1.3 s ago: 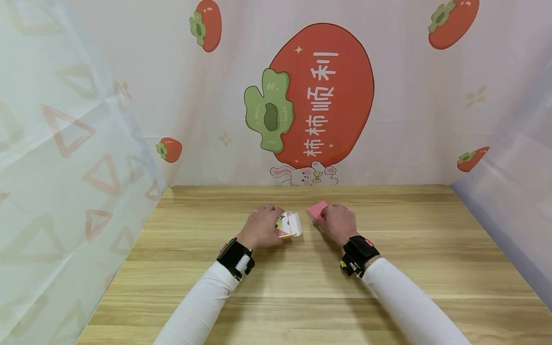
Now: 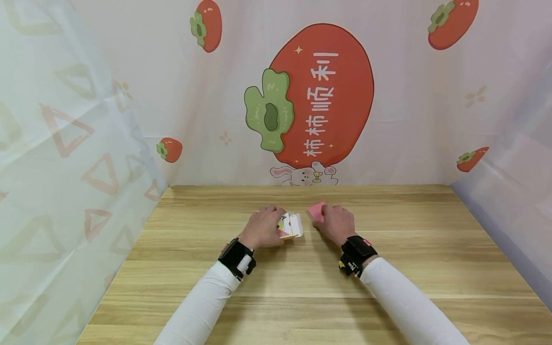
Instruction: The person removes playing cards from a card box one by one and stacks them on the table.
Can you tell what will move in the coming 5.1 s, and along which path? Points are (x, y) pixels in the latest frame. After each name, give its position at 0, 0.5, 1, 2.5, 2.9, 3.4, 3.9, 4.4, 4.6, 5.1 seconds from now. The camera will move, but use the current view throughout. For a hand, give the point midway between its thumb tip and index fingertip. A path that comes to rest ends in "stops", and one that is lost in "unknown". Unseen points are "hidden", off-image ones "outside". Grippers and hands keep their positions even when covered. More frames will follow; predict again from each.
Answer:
pink-backed playing card: hidden hidden hidden (302, 221) (303, 222) (302, 225) (302, 225) (305, 223) (309, 219) (320, 204)
right hand: (315, 221) (316, 218) (299, 214) (303, 226) (309, 222) (297, 232) (296, 232) (305, 231) (310, 227) (319, 213)

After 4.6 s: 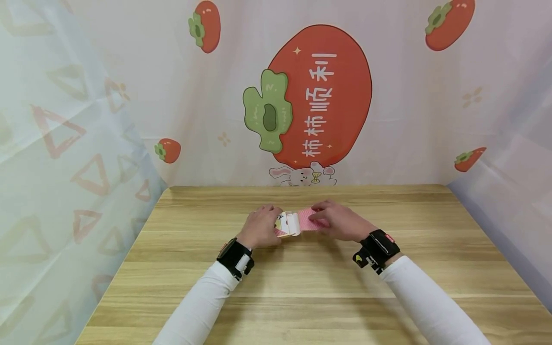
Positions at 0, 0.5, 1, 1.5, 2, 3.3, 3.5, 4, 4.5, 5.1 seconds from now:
pink-backed playing card: (308, 219) (319, 204) (319, 207) (317, 209) (316, 209) (315, 211) (315, 211) (317, 210) hidden hidden
left hand: (277, 228) (277, 228) (278, 229) (278, 228) (279, 229) (279, 230) (279, 229) (281, 226) (284, 222) (288, 225)
right hand: (309, 228) (318, 214) (316, 219) (315, 222) (315, 223) (314, 219) (315, 217) (306, 210) (293, 224) (297, 223)

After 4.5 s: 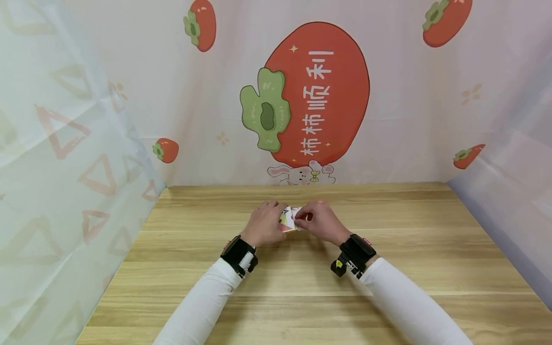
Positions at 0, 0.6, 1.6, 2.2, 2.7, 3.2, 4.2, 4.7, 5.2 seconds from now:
pink-backed playing card: hidden hidden (301, 219) (301, 219) (299, 223) (299, 223) (313, 205) stops
right hand: (291, 223) (295, 222) (306, 219) (307, 216) (295, 230) (296, 229) (312, 216) (315, 215) (314, 220)

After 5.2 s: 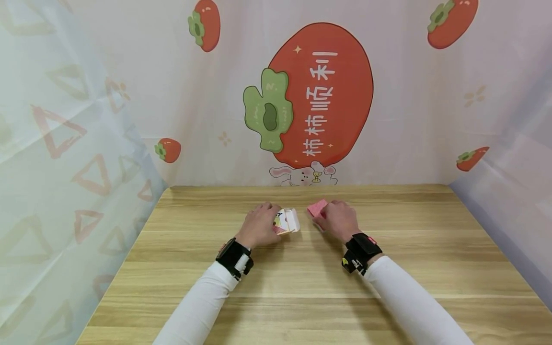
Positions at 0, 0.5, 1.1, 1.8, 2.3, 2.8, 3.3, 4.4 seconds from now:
right hand: (316, 221) (316, 222) (315, 222) (314, 222) (316, 219) (304, 212) (296, 221) (300, 225)

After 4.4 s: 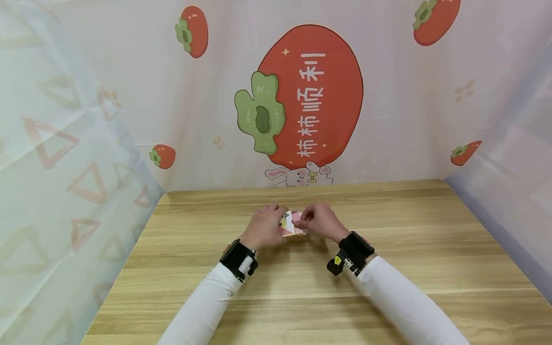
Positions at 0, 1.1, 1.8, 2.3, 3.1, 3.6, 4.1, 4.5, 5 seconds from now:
pink-backed playing card: (298, 220) (297, 225) (298, 226) (298, 226) (301, 222) (309, 206) (312, 205) (314, 208) (313, 209)
right hand: (295, 226) (291, 228) (291, 230) (292, 232) (304, 230) (308, 217) (310, 219) stops

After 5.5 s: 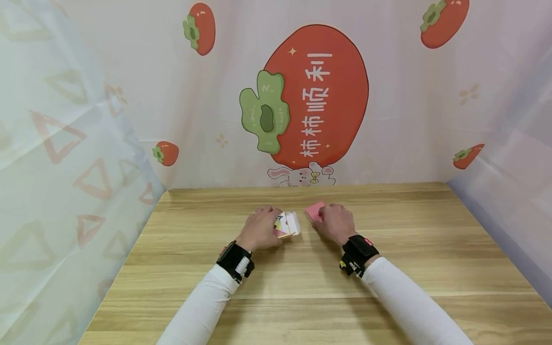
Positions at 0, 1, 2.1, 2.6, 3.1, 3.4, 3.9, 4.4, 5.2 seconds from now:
right hand: (313, 222) (314, 221) (293, 223) (296, 227) (297, 228) (301, 225) (305, 216) (293, 224) (308, 222)

